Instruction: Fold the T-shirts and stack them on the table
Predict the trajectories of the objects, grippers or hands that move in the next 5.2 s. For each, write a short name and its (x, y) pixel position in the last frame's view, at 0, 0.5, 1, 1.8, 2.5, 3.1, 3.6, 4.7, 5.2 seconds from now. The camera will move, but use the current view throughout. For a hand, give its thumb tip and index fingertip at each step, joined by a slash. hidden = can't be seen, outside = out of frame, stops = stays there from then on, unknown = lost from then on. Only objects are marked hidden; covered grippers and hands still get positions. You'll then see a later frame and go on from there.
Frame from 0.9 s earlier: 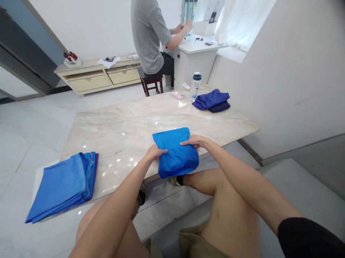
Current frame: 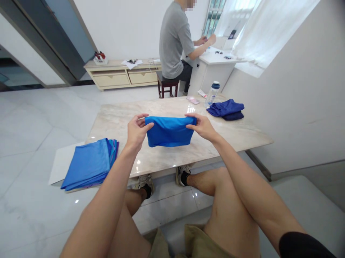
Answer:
plain bright blue T-shirt: (170, 130) (168, 132) (167, 134) (165, 146) (164, 147) (165, 147) (162, 147) (162, 149) (167, 152)
left hand: (155, 124)/(147, 115) (149, 130)/(145, 127) (145, 128)/(137, 125) (140, 141)/(139, 139) (149, 159)/(149, 157) (143, 158)/(145, 160) (137, 154)/(139, 156) (148, 157)/(145, 150) (152, 160)/(147, 154)
right hand: (185, 126)/(185, 116) (183, 123)/(185, 118) (183, 120)/(187, 114) (181, 136)/(179, 134) (182, 157)/(180, 155) (186, 157)/(183, 156) (181, 157)/(179, 160) (173, 154)/(177, 146) (186, 161)/(187, 156)

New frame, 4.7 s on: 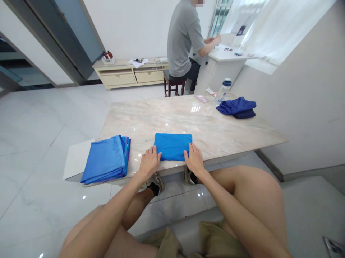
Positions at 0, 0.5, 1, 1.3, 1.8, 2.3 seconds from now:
plain bright blue T-shirt: (173, 146) (178, 149) (181, 152) (182, 155) (197, 167) (231, 156)
left hand: (160, 153)/(157, 147) (164, 156)/(158, 151) (166, 149)/(163, 144) (167, 157)/(163, 158) (193, 175)/(188, 173) (230, 146)/(221, 147)
right hand: (185, 151)/(188, 143) (198, 158)/(199, 153) (179, 164)/(180, 165) (178, 164)/(178, 163) (209, 171)/(209, 173) (244, 142)/(243, 143)

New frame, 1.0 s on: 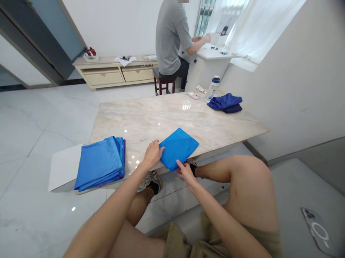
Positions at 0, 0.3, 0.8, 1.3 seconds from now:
plain bright blue T-shirt: (178, 148) (179, 151) (195, 161) (225, 147)
left hand: (162, 147)/(159, 142) (164, 154)/(161, 156) (192, 168)/(187, 167) (225, 137)/(216, 139)
right hand: (177, 160)/(178, 161) (176, 160)/(176, 159) (207, 162)/(207, 165) (236, 132)/(235, 134)

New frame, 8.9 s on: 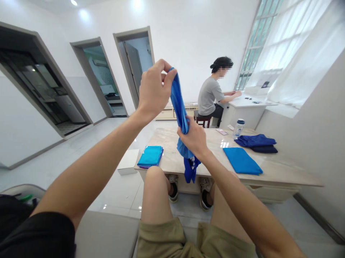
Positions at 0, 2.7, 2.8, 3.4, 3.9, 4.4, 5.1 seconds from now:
blue Yantai Marathon T-shirt: (184, 129) (194, 119) (186, 133) (191, 166) (194, 160) (189, 162) (189, 164)
right hand: (181, 129)/(185, 121) (191, 99)/(187, 102) (181, 115)/(177, 116) (200, 157)/(197, 155) (203, 158)/(201, 156) (194, 169)/(192, 165) (197, 162)/(196, 164)

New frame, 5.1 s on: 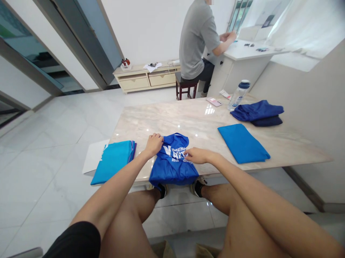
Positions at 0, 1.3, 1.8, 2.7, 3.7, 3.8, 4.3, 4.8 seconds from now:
blue Yantai Marathon T-shirt: (174, 161) (169, 157) (172, 164) (182, 173) (180, 161) (179, 160) (180, 150) (178, 148)
left hand: (162, 143)/(164, 142) (148, 127)/(143, 128) (136, 138)/(139, 138) (104, 167)/(101, 164) (126, 146)/(126, 147) (132, 143)/(131, 145) (146, 119)/(145, 122) (164, 142)/(163, 133)
right hand: (185, 159)/(183, 160) (191, 127)/(192, 129) (196, 137)/(198, 129) (278, 91)/(263, 91) (225, 128)/(226, 133) (220, 127)/(222, 132) (199, 106)/(201, 108) (193, 137)/(192, 131)

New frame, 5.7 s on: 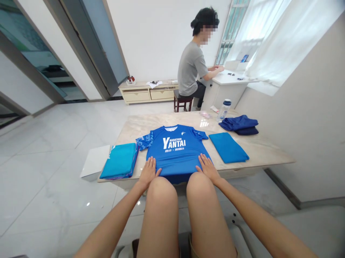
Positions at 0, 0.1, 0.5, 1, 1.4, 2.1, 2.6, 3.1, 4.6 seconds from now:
blue Yantai Marathon T-shirt: (175, 152) (175, 152) (175, 152) (175, 155) (179, 156) (179, 155) (178, 156) (176, 157) (180, 158)
left hand: (160, 168)/(155, 159) (159, 169)/(155, 160) (153, 175)/(155, 165) (141, 145)/(144, 146) (147, 143)/(143, 142) (146, 135)/(143, 133) (158, 137)/(156, 136) (155, 141)/(153, 141) (162, 153)/(163, 147)
right hand: (196, 166)/(198, 156) (197, 168)/(198, 157) (200, 169)/(203, 169) (185, 152)/(184, 146) (190, 152)/(189, 145) (190, 151)/(189, 145) (190, 151)/(189, 144) (187, 154)/(186, 147) (191, 129)/(193, 129)

